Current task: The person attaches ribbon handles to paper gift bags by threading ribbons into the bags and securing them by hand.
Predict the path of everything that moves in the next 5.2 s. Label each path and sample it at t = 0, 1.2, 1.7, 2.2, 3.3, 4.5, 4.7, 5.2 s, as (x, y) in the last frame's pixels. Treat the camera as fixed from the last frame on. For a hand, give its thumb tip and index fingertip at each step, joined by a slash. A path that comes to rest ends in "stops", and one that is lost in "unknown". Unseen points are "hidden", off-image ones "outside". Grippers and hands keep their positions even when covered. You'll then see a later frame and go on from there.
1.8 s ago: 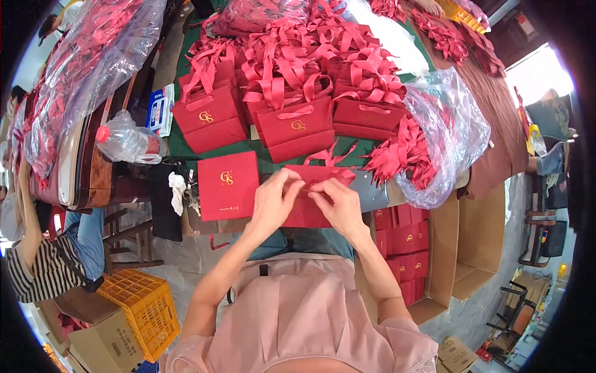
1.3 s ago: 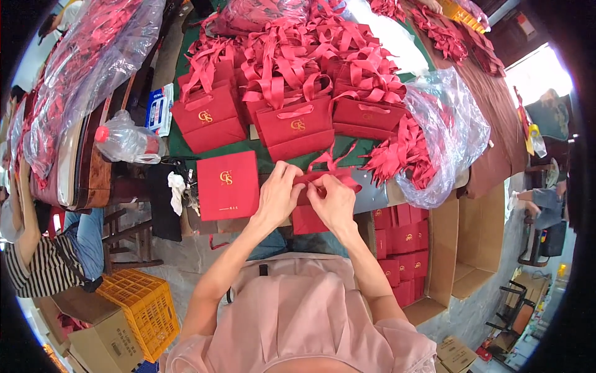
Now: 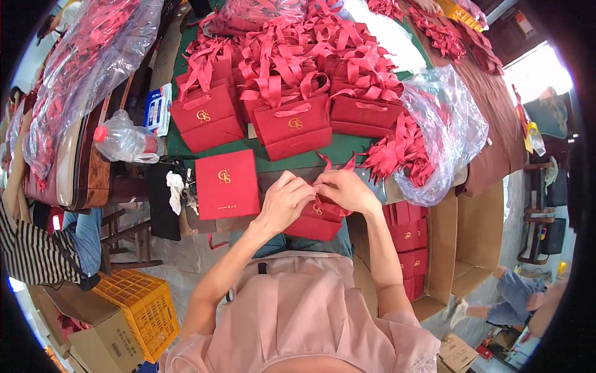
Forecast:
red paper gift bag with gold logo: (315, 213) (314, 211) (314, 209) (317, 204) (206, 117) (209, 124) stops
red paper gift bag with gold logo: (227, 185) (227, 185) (227, 185) (227, 185) (227, 185) (261, 198) (286, 207) (292, 213)
red ribbon handle: (332, 207) (325, 192) (326, 205) (329, 197) (202, 92) (200, 106) stops
red ribbon handle: hidden hidden hidden hidden hidden (357, 172) (336, 180) (318, 180)
left hand: (310, 198)/(312, 194) (307, 168)/(304, 162) (319, 174)/(316, 168) (321, 176)/(316, 162) (190, 135)/(181, 122) (266, 184)/(249, 172) (293, 192)/(281, 179) (302, 194)/(299, 184)
right hand: (319, 188)/(317, 187) (339, 168)/(344, 168) (326, 170)/(330, 170) (334, 160)/(333, 162) (367, 160)/(364, 155) (317, 207)/(319, 202) (301, 217)/(303, 213) (312, 192)/(318, 192)

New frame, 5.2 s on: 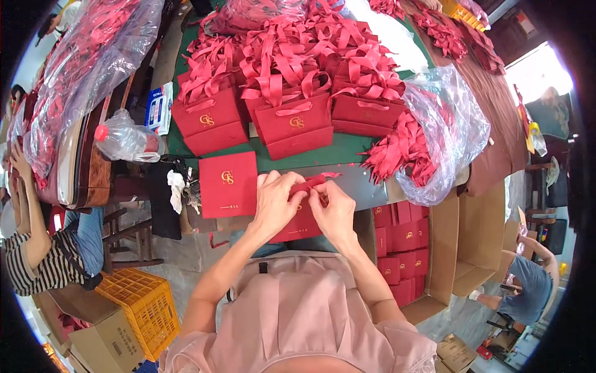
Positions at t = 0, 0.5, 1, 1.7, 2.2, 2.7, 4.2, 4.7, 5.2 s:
red paper gift bag with gold logo: (293, 213) (299, 216) (301, 213) (298, 211) (294, 200) (294, 201) (314, 202) (313, 212) (314, 214)
red ribbon handle: (319, 179) (322, 174) (323, 175) (318, 198) (315, 171) (315, 186) (306, 181) (314, 218) (314, 217)
left hand: (304, 193)/(300, 184) (307, 199)/(306, 189) (316, 206)/(321, 200) (307, 195)/(299, 189) (323, 193)/(327, 173) (313, 195)/(313, 185) (289, 188)/(289, 180) (303, 202)/(303, 196) (306, 198)/(306, 193)
right hand: (314, 192)/(319, 191) (315, 191)/(320, 185) (321, 191)/(325, 192) (339, 175)/(342, 168) (332, 186)/(334, 180) (329, 194)/(327, 185) (302, 184)/(304, 181) (310, 191)/(308, 189) (313, 192)/(313, 192)

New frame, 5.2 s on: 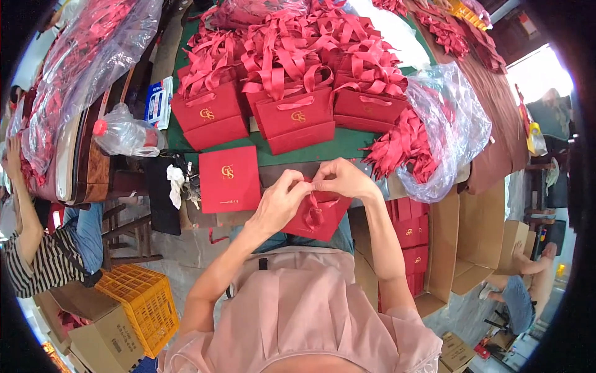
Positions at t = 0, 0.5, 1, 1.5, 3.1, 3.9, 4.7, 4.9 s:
red paper gift bag with gold logo: (315, 210) (314, 210) (311, 213) (311, 211) (300, 197) (308, 200) stops
red ribbon handle: (315, 213) (317, 202) (317, 205) (318, 208) (306, 154) (304, 156) stops
left hand: (307, 193)/(308, 188) (295, 182)/(292, 176) (311, 172)/(306, 165) (315, 171)/(312, 167) (305, 227)/(315, 194) (312, 190)/(314, 170) (310, 186)/(315, 176) (310, 187)/(314, 177)
right hand: (315, 187)/(314, 187) (328, 149)/(329, 150) (322, 168)/(330, 167) (321, 167)/(319, 162) (367, 151)/(368, 146) (326, 183)/(330, 181) (321, 180)/(326, 180) (317, 182)/(326, 177)

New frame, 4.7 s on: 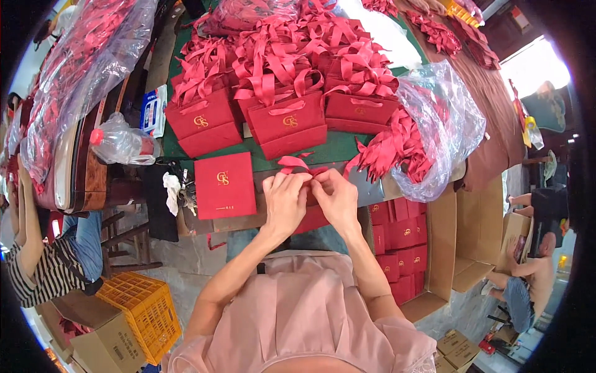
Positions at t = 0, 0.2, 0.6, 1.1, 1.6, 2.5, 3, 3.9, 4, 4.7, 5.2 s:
red paper gift bag with gold logo: (304, 203) (303, 204) (295, 202) (297, 203) (300, 197) (304, 192) (302, 193) (320, 198) (319, 198) (306, 208) (304, 209)
red ribbon handle: (294, 162) (296, 163) (299, 166) (304, 167) (299, 153) (302, 151) (303, 151) (309, 153) stops
red ribbon handle: (349, 167) (350, 167) (337, 177) (323, 183) (320, 172) (308, 194) (328, 166) (332, 167) (331, 167) (319, 206) (314, 192)
left hand: (304, 190)/(309, 179) (304, 191)/(307, 180) (305, 195)/(310, 188) (317, 198)/(314, 194) (311, 176)/(307, 167) (293, 201)/(291, 199) (286, 180)/(282, 171) (291, 180)/(290, 176) (295, 182)/(291, 176) (300, 189)/(298, 186) (292, 175)/(286, 171)
right hand: (314, 183)/(319, 183) (311, 185)/(319, 180) (317, 184)/(323, 185) (326, 156)/(328, 161) (331, 180)/(337, 180) (320, 180)/(326, 167) (302, 183)/(304, 177) (299, 184)/(302, 177) (299, 186)/(302, 174) (303, 172)/(303, 174) (335, 159)/(341, 162)

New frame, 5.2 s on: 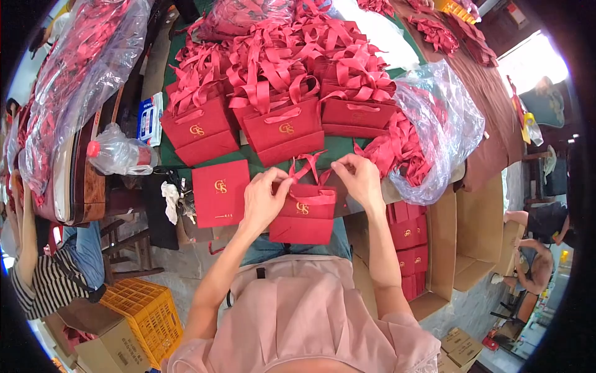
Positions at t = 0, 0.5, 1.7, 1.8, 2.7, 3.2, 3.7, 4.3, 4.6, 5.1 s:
red paper gift bag with gold logo: (304, 214) (303, 216) (292, 215) (260, 186) (204, 135) stops
red paper gift bag with gold logo: (222, 193) (222, 193) (222, 193) (222, 193) (238, 204) (280, 217) (297, 196) (298, 198) stops
red ribbon handle: (307, 161) (309, 163) (322, 169) (275, 133) hidden hidden hidden hidden hidden hidden
red ribbon handle: (313, 198) (315, 198) (303, 181) (260, 154) (195, 119) stops
red ribbon handle: hidden hidden hidden hidden hidden hidden hidden (351, 172) (347, 188) (350, 176)
left hand: (291, 181)/(285, 178) (296, 172)/(292, 170) (286, 219)/(267, 184) (252, 191)/(222, 159) (200, 144)/(166, 130) (201, 168)/(172, 152) (280, 201)/(282, 191) (306, 194)/(295, 162) (305, 198)/(296, 169) (304, 197)/(305, 175)
right hand: (334, 164)/(340, 167) (321, 169)/(326, 170) (337, 144)/(332, 144) (334, 153)/(330, 149) (270, 228)/(262, 208) (323, 229)/(319, 217) (345, 207)/(341, 198) (340, 188)/(342, 184) (306, 204)/(309, 199) (316, 183)/(321, 183)

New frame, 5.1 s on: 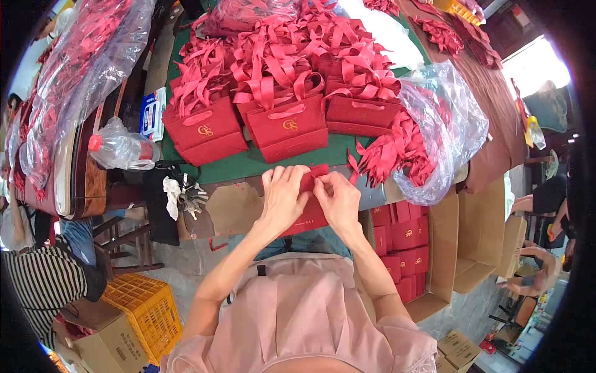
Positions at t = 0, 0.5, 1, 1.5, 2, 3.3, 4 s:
red ribbon handle: (353, 174) (352, 167) (333, 214) (328, 194) (331, 191) (300, 185) (305, 179)
left hand: (306, 195)/(308, 172) (303, 192)/(307, 180) (314, 199)/(317, 193) (299, 186)/(293, 176) (305, 178)/(300, 168) (288, 206)/(281, 184) (283, 190)/(281, 176)
right hand: (318, 181)/(323, 181) (315, 183)/(321, 176) (317, 177)/(320, 180) (354, 164)/(360, 167) (354, 169)/(361, 170) (291, 205)/(290, 199) (294, 186)/(301, 184)

